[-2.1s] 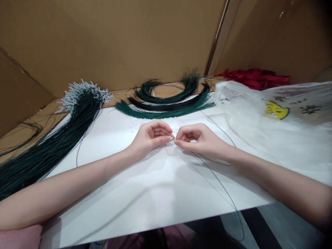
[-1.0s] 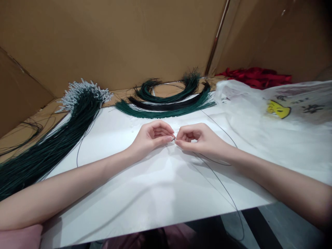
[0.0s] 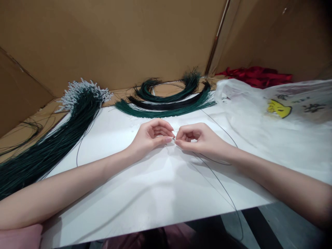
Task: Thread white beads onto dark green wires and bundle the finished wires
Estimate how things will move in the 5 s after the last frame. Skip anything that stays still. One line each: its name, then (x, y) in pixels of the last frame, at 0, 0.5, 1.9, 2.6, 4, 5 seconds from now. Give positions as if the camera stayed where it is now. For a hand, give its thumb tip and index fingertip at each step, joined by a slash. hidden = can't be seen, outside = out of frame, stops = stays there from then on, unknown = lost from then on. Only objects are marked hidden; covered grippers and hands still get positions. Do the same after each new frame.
left hand: (175, 140)/(171, 131) (175, 140)/(171, 132) (174, 137)/(172, 131) (167, 130)/(170, 130) (171, 136)/(168, 128) (173, 134)/(170, 129)
right hand: (180, 145)/(182, 148) (179, 145)/(182, 147) (174, 142)/(177, 141) stops

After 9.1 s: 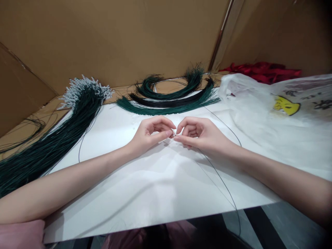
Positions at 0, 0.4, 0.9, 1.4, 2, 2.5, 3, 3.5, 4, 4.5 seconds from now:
left hand: (175, 133)/(174, 129) (177, 135)/(175, 129) (175, 135)/(173, 125) (175, 134)/(172, 125) (168, 131)/(169, 131) (168, 131)/(169, 132) (173, 131)/(171, 124) stops

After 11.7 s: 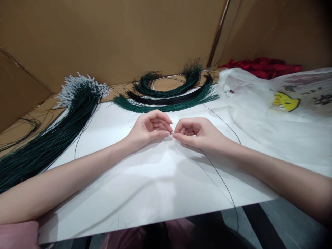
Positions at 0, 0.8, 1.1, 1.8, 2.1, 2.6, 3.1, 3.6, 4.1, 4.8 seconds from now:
left hand: (171, 136)/(169, 124) (171, 137)/(169, 124) (172, 137)/(170, 124) (172, 136)/(170, 126) (174, 135)/(171, 128) (173, 132)/(171, 127) (173, 133)/(171, 128) (172, 130)/(170, 126) (162, 127)/(166, 125) (166, 127)/(168, 123)
right hand: (174, 139)/(179, 141) (176, 140)/(178, 141) (176, 140)/(179, 141) (176, 139)/(178, 142) (173, 139)/(176, 140) (171, 140)/(176, 134) (170, 140)/(178, 137) stops

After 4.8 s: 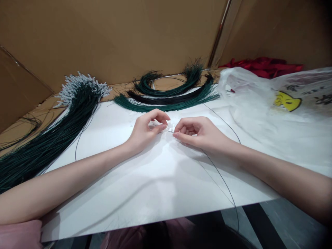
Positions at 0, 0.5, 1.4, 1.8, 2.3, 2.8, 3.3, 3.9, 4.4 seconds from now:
left hand: (167, 126)/(169, 122) (171, 133)/(169, 123) (170, 129)/(170, 122) (170, 127)/(170, 122) (171, 129)/(170, 122) (171, 132)/(170, 121) (170, 129)/(171, 120) stops

